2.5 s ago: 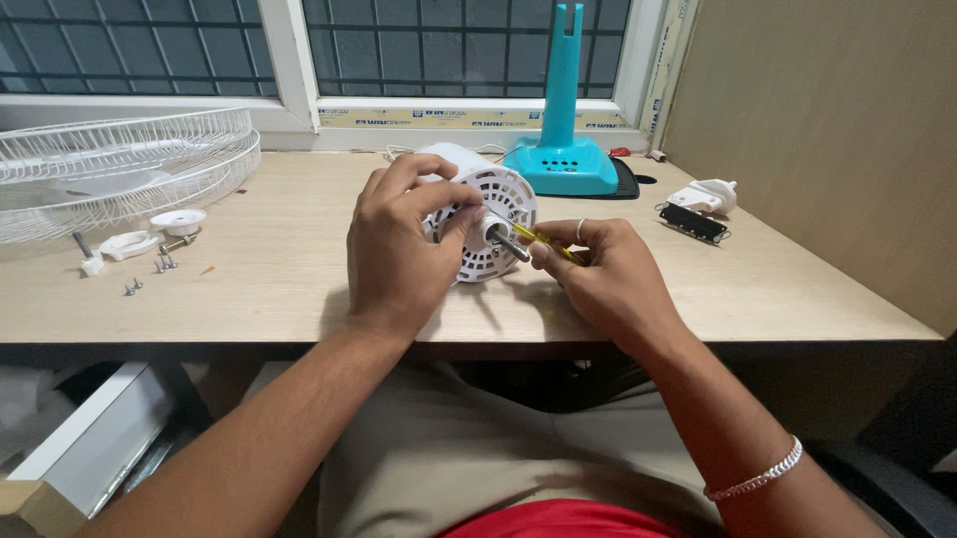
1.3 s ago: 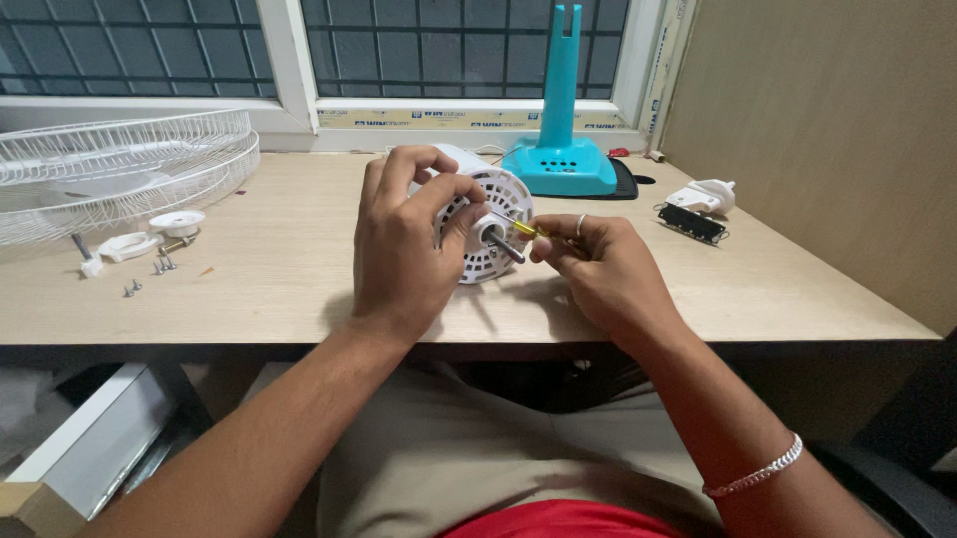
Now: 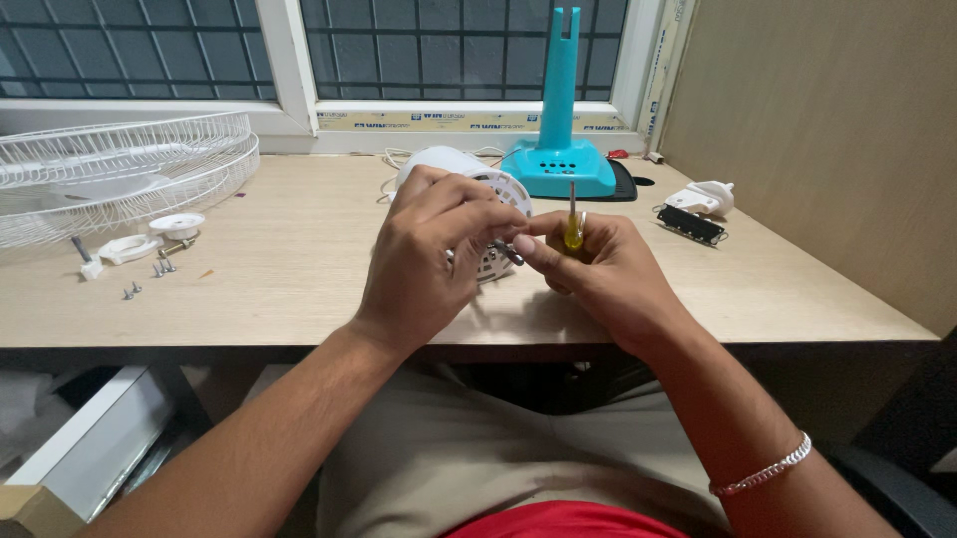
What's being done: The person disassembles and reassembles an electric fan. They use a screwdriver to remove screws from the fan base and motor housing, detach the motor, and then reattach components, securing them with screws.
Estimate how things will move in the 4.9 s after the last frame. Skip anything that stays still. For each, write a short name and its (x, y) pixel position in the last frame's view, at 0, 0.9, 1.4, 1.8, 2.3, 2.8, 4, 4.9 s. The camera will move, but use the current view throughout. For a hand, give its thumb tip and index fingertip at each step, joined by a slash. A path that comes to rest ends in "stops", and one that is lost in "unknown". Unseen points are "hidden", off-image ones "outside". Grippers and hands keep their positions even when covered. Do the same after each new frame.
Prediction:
white fan motor housing: (467, 206) (455, 198) (450, 195) (448, 188) (444, 189) (444, 189) (450, 195) (480, 197)
yellow screwdriver: (573, 227) (589, 222) (592, 209) (513, 265) (483, 262) (492, 254) (561, 209) (558, 195)
left hand: (505, 229)/(516, 225) (490, 216)/(499, 207) (491, 231)/(496, 218) (489, 227)/(488, 217) (313, 207)/(311, 196) (156, 272)/(148, 264) (481, 235)/(403, 142) (452, 230)/(440, 162)
right hand: (521, 244)/(505, 241) (532, 237)/(539, 239) (545, 218)/(562, 214) (476, 282)/(473, 255) (456, 281)/(461, 247) (461, 274)/(472, 256) (532, 201)/(545, 203) (538, 206)/(547, 192)

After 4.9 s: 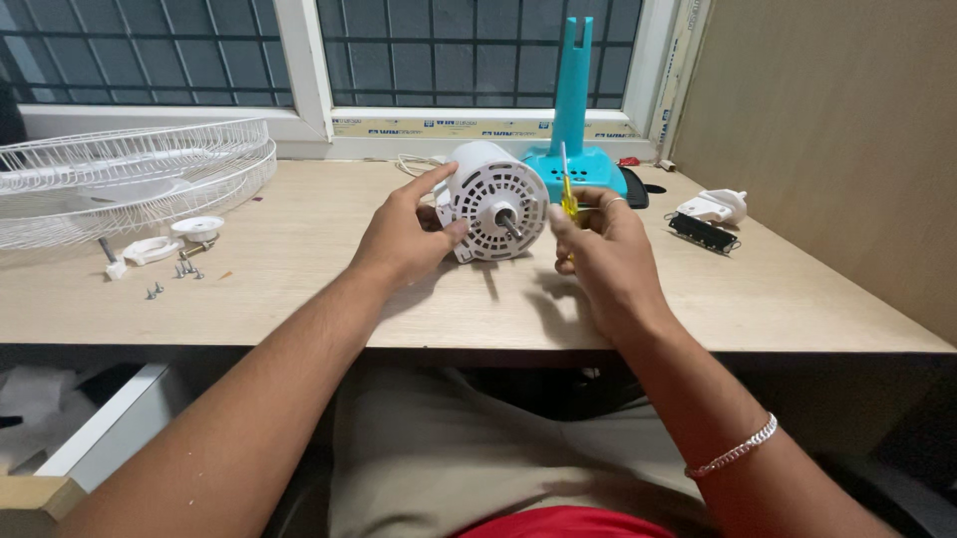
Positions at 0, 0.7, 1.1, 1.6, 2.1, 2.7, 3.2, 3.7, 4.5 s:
yellow screwdriver: (568, 199) (546, 235) (544, 234) (544, 232) (540, 229) (545, 230) (543, 229) (547, 227) (544, 220)
left hand: (464, 232)/(454, 166) (490, 213)/(484, 173) (498, 221)/(487, 181) (502, 230)/(487, 178) (497, 234)/(482, 181) stops
right hand: (549, 209)/(558, 195) (540, 230)/(543, 229) (545, 225)/(547, 228) (546, 222)/(548, 229) (536, 228)/(554, 229) (525, 232)/(538, 221) (542, 221)/(555, 228) (537, 235)/(543, 221) (539, 229)/(553, 205)

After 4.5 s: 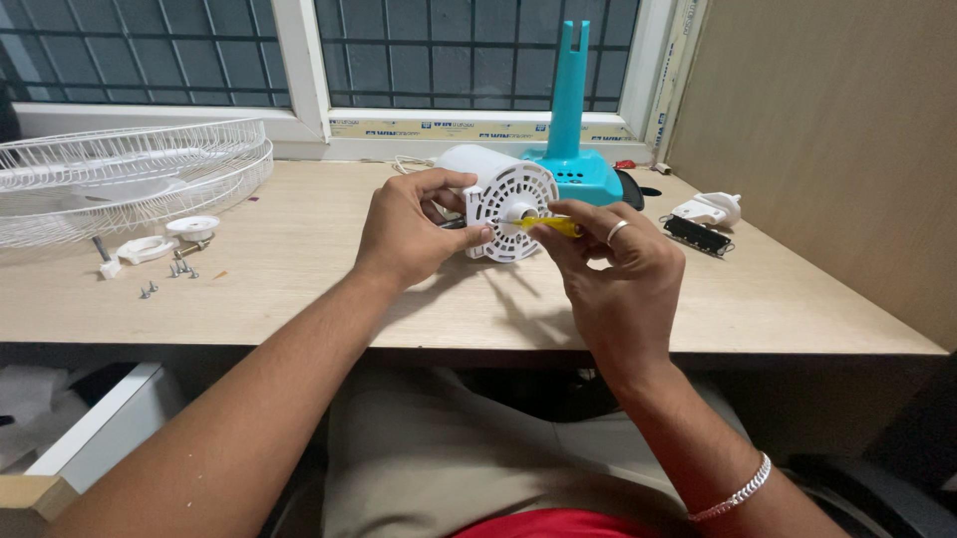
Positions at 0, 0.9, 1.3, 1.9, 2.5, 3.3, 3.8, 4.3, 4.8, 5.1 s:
yellow screwdriver: (541, 223) (530, 225) stops
left hand: (492, 238)/(475, 186) (483, 243)/(456, 183) stops
right hand: (537, 232)/(551, 208) (526, 239)/(531, 192) (527, 243)/(533, 219) (523, 242)/(531, 203) (540, 236)/(524, 198) (524, 243)/(518, 207) (533, 240)/(522, 205) (539, 237)/(523, 199) (538, 234)/(531, 195) (523, 245)/(522, 216)

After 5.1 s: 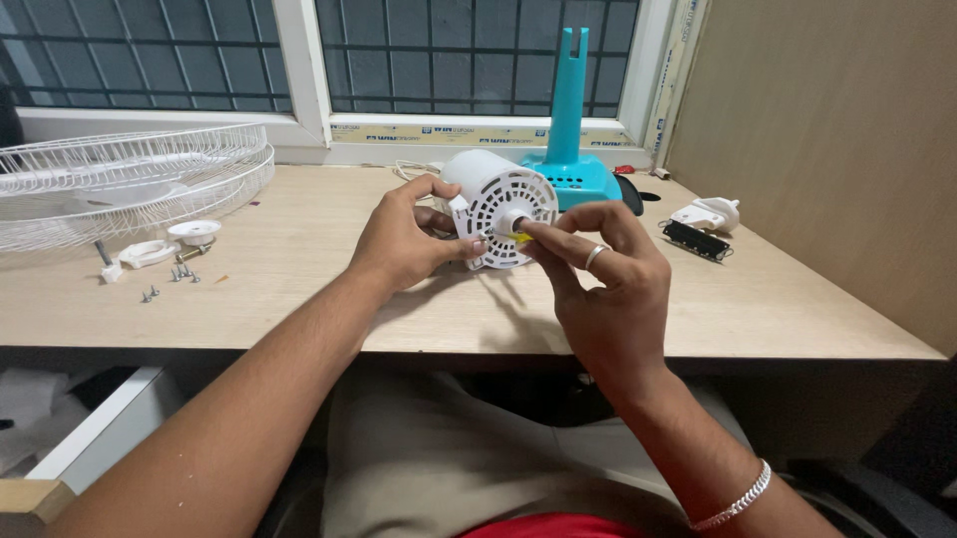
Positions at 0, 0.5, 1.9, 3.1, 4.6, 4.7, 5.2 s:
yellow screwdriver: (523, 236) (540, 228) (547, 206) (552, 199) (563, 224) (555, 231) (540, 232)
right hand: (522, 251)/(521, 223) (554, 235)/(563, 181) (563, 192)/(563, 176) (568, 190)/(567, 166) (578, 205)/(593, 217) (568, 212)/(586, 221) (554, 219)/(571, 226)

